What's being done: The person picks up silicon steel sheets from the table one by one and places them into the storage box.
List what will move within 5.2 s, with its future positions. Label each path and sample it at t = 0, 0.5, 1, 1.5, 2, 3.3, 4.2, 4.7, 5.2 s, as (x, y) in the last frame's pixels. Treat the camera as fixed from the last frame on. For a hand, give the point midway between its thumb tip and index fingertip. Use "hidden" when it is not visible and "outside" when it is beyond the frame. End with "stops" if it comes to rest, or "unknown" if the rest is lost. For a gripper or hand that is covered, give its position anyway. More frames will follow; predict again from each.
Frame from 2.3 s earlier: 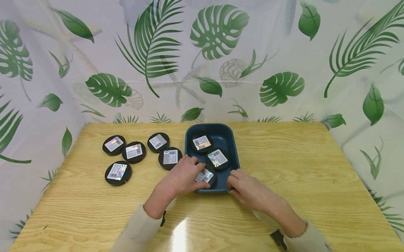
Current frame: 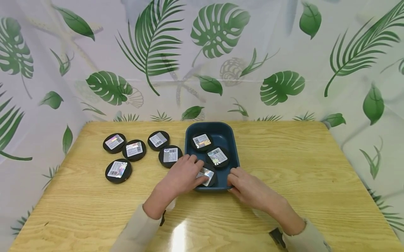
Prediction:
left hand: (210, 170) (207, 166) (206, 166) (196, 160) (169, 151) (152, 163) (146, 164) (139, 162) (138, 166)

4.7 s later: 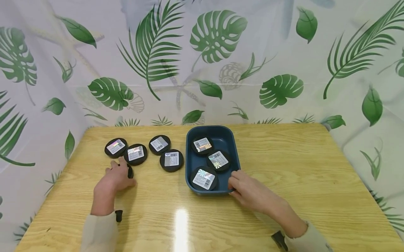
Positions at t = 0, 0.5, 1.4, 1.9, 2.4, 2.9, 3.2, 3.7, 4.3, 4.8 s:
black round disc with label: (120, 174) (121, 174) (123, 177) (126, 180) (134, 181) (142, 180) (144, 178) (146, 171) (150, 163) (158, 160)
left hand: (141, 166) (139, 171) (141, 176) (144, 180) (149, 181) (157, 175) (159, 171) (160, 166) (164, 160) (172, 155)

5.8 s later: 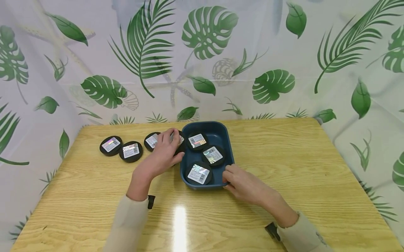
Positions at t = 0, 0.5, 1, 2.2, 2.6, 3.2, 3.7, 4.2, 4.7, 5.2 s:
black round disc with label: (177, 142) (191, 137) (197, 136) stops
left hand: (189, 140) (202, 134) (207, 134) (211, 137) (212, 137) (212, 138) (212, 138) stops

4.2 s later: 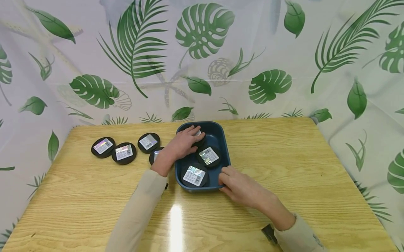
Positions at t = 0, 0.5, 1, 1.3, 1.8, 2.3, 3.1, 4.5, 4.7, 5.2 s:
left hand: (208, 140) (208, 142) (208, 142) (207, 142) (203, 140) (197, 142) (191, 146) (181, 145) unknown

